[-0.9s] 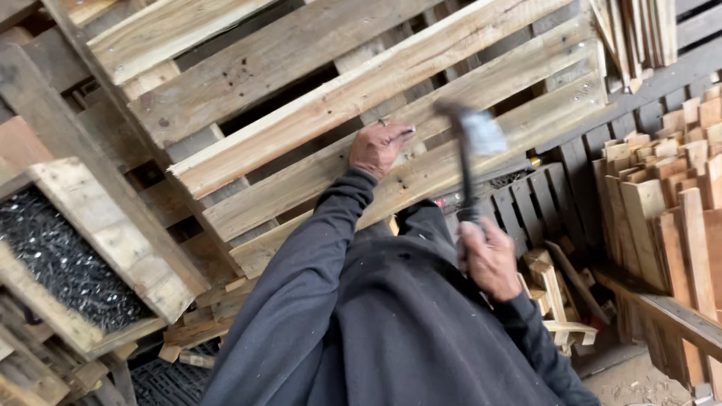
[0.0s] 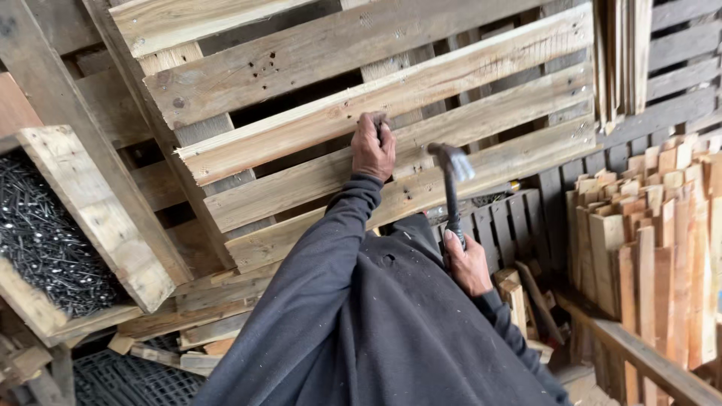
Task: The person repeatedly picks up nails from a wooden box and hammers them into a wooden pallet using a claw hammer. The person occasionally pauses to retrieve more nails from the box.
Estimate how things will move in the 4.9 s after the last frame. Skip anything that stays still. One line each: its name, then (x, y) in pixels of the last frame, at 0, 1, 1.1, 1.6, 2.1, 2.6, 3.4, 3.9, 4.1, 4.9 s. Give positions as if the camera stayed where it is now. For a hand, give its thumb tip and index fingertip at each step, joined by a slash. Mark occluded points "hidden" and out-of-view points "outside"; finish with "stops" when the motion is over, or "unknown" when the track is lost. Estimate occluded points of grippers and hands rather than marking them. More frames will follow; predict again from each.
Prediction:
claw hammer with black handle: (451, 197) (448, 182) (457, 169) (463, 205) (453, 212) (449, 210) (455, 207) (460, 208) (656, 277) (521, 159)
handful of dark nails: (379, 122) (362, 157) (365, 181) (408, 232) (396, 237) (387, 227) hidden hidden hidden (355, 158)
left hand: (384, 120)/(380, 114) (355, 140)/(374, 135) (360, 161)/(380, 156) (402, 207)/(418, 207) (393, 219)/(398, 217) (384, 203)/(394, 206) (405, 173)/(403, 166) (408, 173)/(409, 162) (377, 154)/(368, 139) (357, 148)/(350, 141)
right hand: (460, 225)/(455, 235) (445, 218)/(444, 233) (458, 218)/(455, 232) (470, 247)/(468, 258) (458, 244)/(460, 254) (452, 244)/(453, 254) (461, 250)/(461, 262) (468, 257)/(465, 260) (538, 310)/(512, 275) (524, 219)/(511, 228)

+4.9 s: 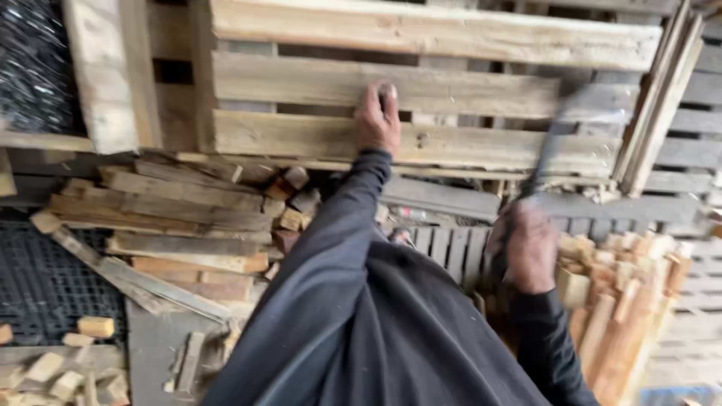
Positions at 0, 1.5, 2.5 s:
claw hammer with black handle: (546, 152) (397, 99) (204, 32)
handful of dark nails: (384, 97) (219, 57) hidden
left hand: (390, 87)/(385, 79) (199, 30)/(208, 23) (185, 24)/(218, 38)
right hand: (527, 213)/(509, 222) (413, 146)/(425, 153) (266, 83)/(267, 58)

